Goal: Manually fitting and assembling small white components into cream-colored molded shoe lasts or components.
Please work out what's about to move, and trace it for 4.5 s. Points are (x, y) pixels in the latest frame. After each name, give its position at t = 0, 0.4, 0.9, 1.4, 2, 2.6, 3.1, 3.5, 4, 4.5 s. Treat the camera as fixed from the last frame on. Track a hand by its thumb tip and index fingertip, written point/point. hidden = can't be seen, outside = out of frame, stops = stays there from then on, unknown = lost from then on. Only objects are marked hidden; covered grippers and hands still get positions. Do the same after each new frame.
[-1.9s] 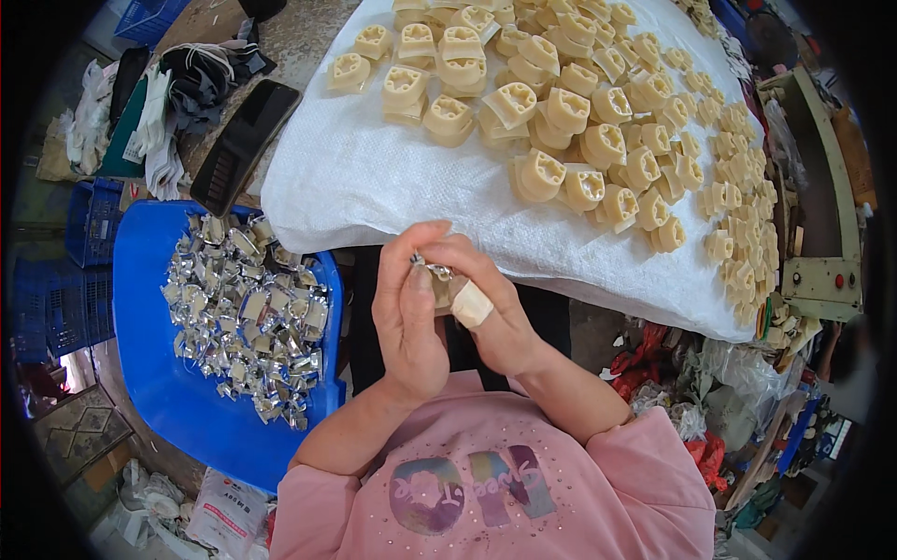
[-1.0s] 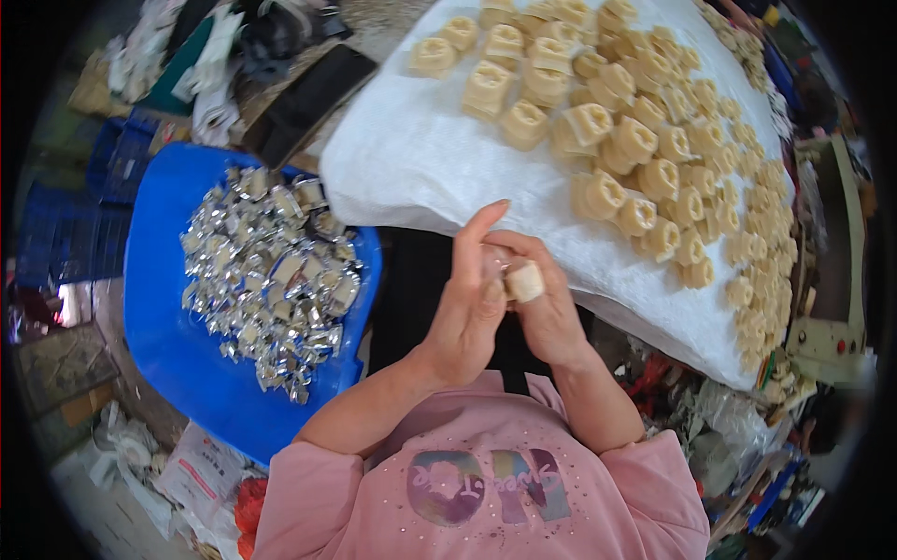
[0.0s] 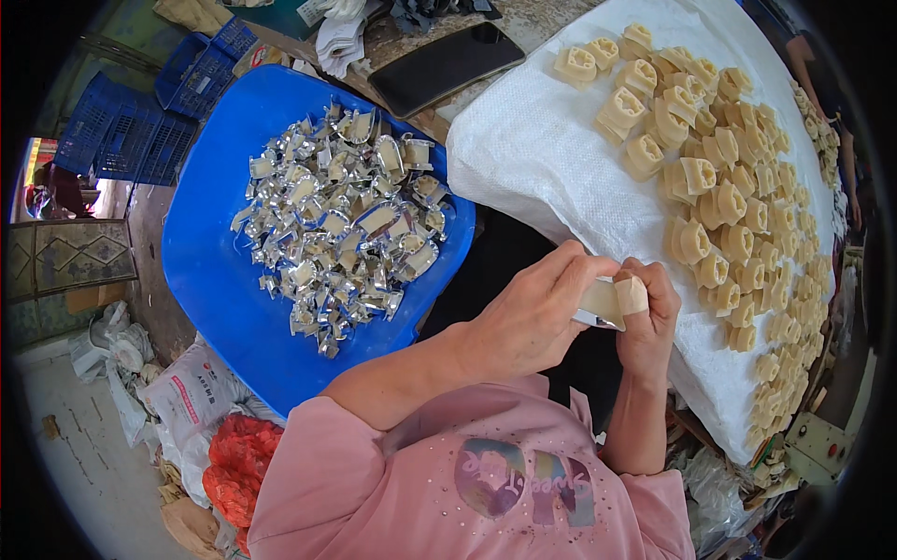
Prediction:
silver-edged shell with cream insert: (600, 302) (602, 312) (595, 289) (392, 199) hidden hidden hidden hidden hidden hidden
silver-edged cream plastic piece: hidden hidden hidden hidden hidden (515, 290) (549, 304) (550, 296) (535, 299) (527, 313)
left hand: (590, 315)/(614, 270) (606, 323)/(602, 282) (600, 290)/(586, 266) (398, 220)/(375, 177) (429, 201)/(432, 188) (511, 301)/(500, 269) (547, 310)/(536, 296) (549, 324)/(548, 272) (519, 304)/(513, 298) (510, 316)/(507, 304)
right hand: (616, 284)/(613, 287) (627, 287)/(607, 285) (623, 276)/(599, 258) (592, 263)/(581, 228) (568, 278)/(565, 249) (523, 304)/(528, 286) (545, 321)/(560, 306) (550, 312)/(567, 295) (538, 317)/(550, 303) (531, 326)/(532, 313)

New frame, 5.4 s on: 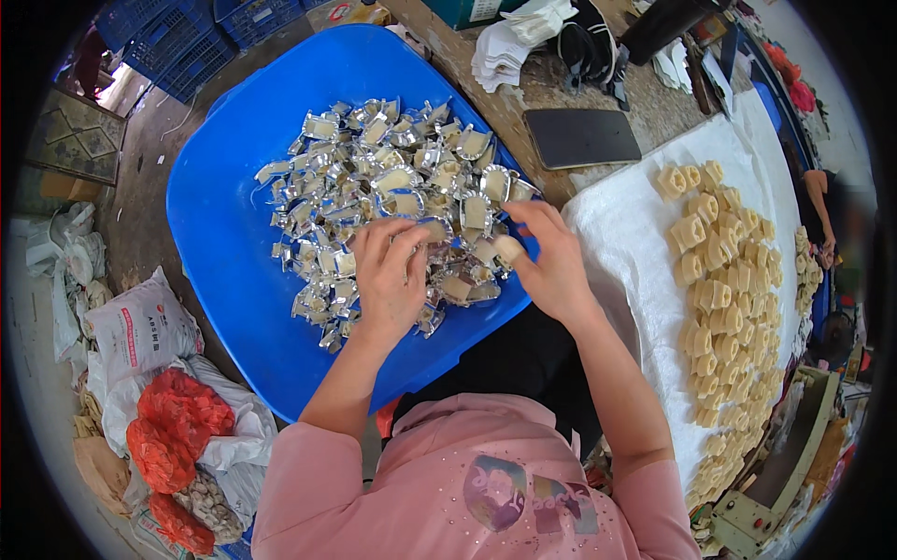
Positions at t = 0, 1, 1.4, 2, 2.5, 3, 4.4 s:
silver-edged cream plastic piece: hidden (470, 236) (500, 280) (507, 265) hidden hidden hidden
left hand: (419, 249)/(422, 233) (450, 230)/(450, 217) (498, 276)/(493, 269) (501, 269)/(499, 253) (436, 168)/(434, 147) (446, 214)/(462, 174) (445, 296)/(449, 279)
right hand: (504, 244)/(507, 209) (490, 258)/(478, 230) (509, 288)/(509, 262) (511, 278)/(516, 251) (527, 262)/(530, 238) (523, 266)/(530, 229) (507, 254)/(487, 219)

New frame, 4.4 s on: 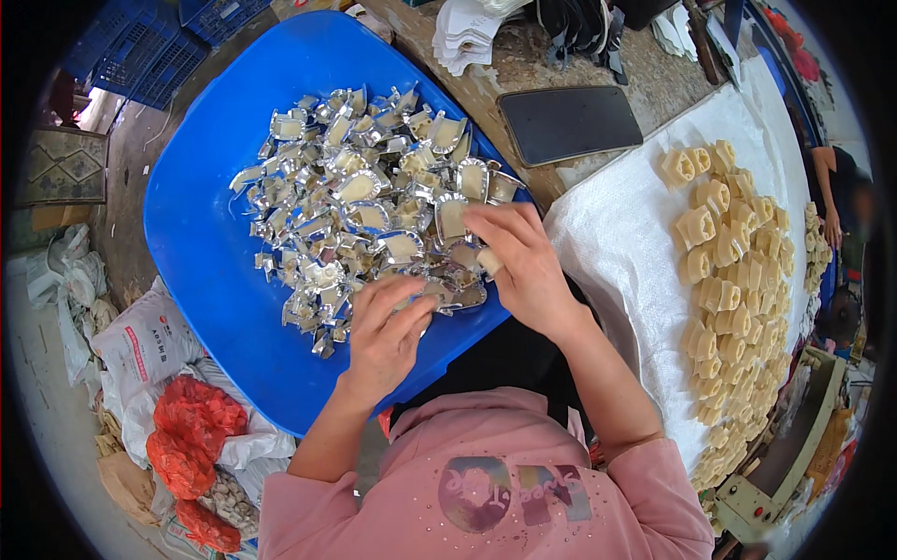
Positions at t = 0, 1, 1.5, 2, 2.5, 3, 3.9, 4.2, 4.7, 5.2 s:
left hand: (424, 310)/(426, 295) (334, 290)/(321, 262) (345, 268)/(324, 228) (359, 291)/(349, 267) (330, 268)/(313, 239) (356, 242)/(367, 227) (303, 289)/(295, 265) (367, 293)/(372, 262) (345, 310)/(347, 303) (331, 309)/(331, 300)
right hand: (491, 259)/(464, 224) (455, 284)/(459, 240) (486, 246)/(493, 197) (449, 272)/(439, 224) (427, 322)/(406, 281) (402, 361)/(380, 332) (421, 320)/(405, 271) (481, 229)/(475, 198) (485, 198)/(479, 185) (483, 228)/(479, 209)

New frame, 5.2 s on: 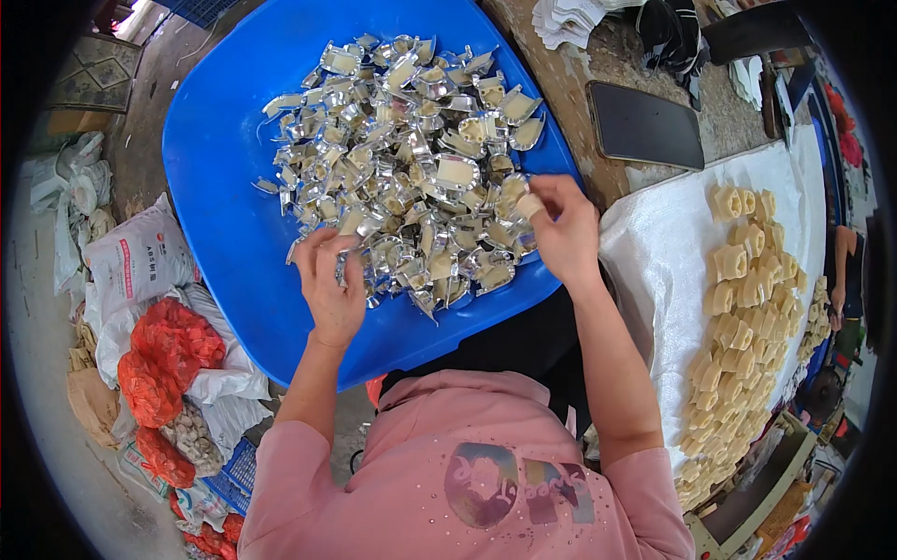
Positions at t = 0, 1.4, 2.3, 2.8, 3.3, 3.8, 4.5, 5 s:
silver-edged cream plastic piece: hidden (453, 294) (480, 299) (483, 292) (496, 290) hidden hidden hidden
left hand: (350, 254)/(353, 243) (455, 295)/(460, 285) (481, 303)/(478, 291) (476, 298)/(473, 283) (491, 298)/(489, 284) (428, 278)/(430, 269) (394, 252)/(394, 219) (364, 280)/(373, 257)
right hand: (529, 206)/(530, 187) (479, 299)/(479, 289) (491, 307)/(497, 296) (493, 310)/(500, 290) (502, 306)/(514, 288) (523, 234)/(527, 194) (480, 276)/(455, 259) (466, 243)/(466, 195)

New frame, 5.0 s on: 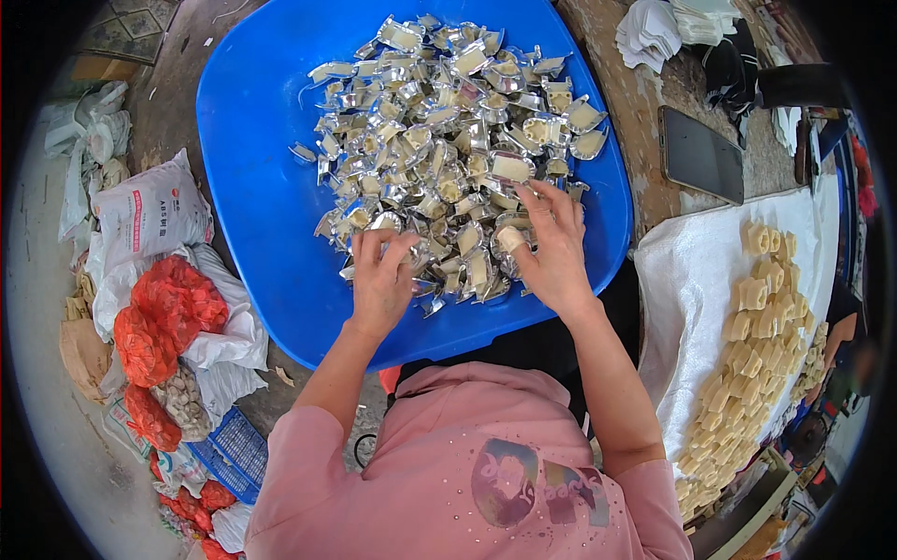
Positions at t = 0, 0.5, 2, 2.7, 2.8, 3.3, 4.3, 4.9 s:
left hand: (400, 260)/(415, 239) (412, 241)/(412, 203) (427, 214)/(391, 181) (404, 239)/(405, 214) (400, 240)/(403, 217) (487, 205)/(509, 183) (330, 218)/(320, 186) (438, 151)/(448, 122)
right hand: (512, 238)/(519, 191) (505, 238)/(532, 182) (454, 274)/(464, 215) (486, 269)/(478, 226) (496, 267)/(488, 228) (557, 246)/(562, 204) (536, 222)/(536, 173) (531, 205)/(542, 162)

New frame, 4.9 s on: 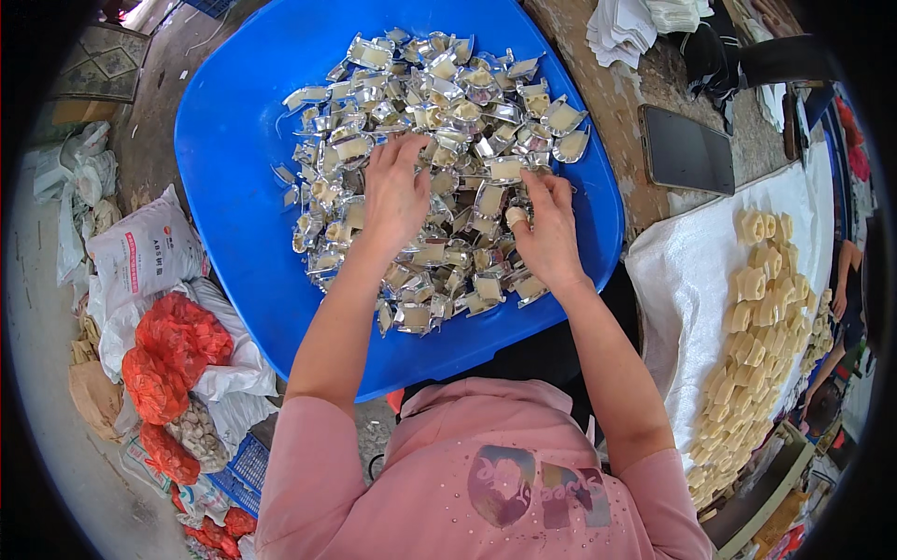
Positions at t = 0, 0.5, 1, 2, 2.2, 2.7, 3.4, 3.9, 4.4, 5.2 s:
silver-edged cream plastic piece: hidden hidden (518, 263) (552, 308) (545, 308) (541, 297) hidden hidden hidden hidden
silver-edged cream plastic piece: hidden hidden hidden hidden hidden hidden hidden hidden (526, 232) (526, 290)
left hand: (420, 171)/(426, 141) (437, 175)/(433, 173) (489, 277)/(490, 251) (543, 319)/(537, 302) (534, 312)/(532, 297) (529, 309)/(520, 292) (413, 207)/(424, 172) (445, 227)/(444, 188) (408, 250)/(393, 225) (509, 291)/(508, 288)
right hand: (519, 216)/(527, 171) (516, 233)/(517, 188) (545, 289)/(535, 254) (540, 317)/(554, 292) (536, 321)/(547, 296) (532, 312)/(542, 286) (513, 201)/(501, 166) (538, 222)/(524, 203) (536, 250)/(541, 232) (532, 300)/(537, 294)

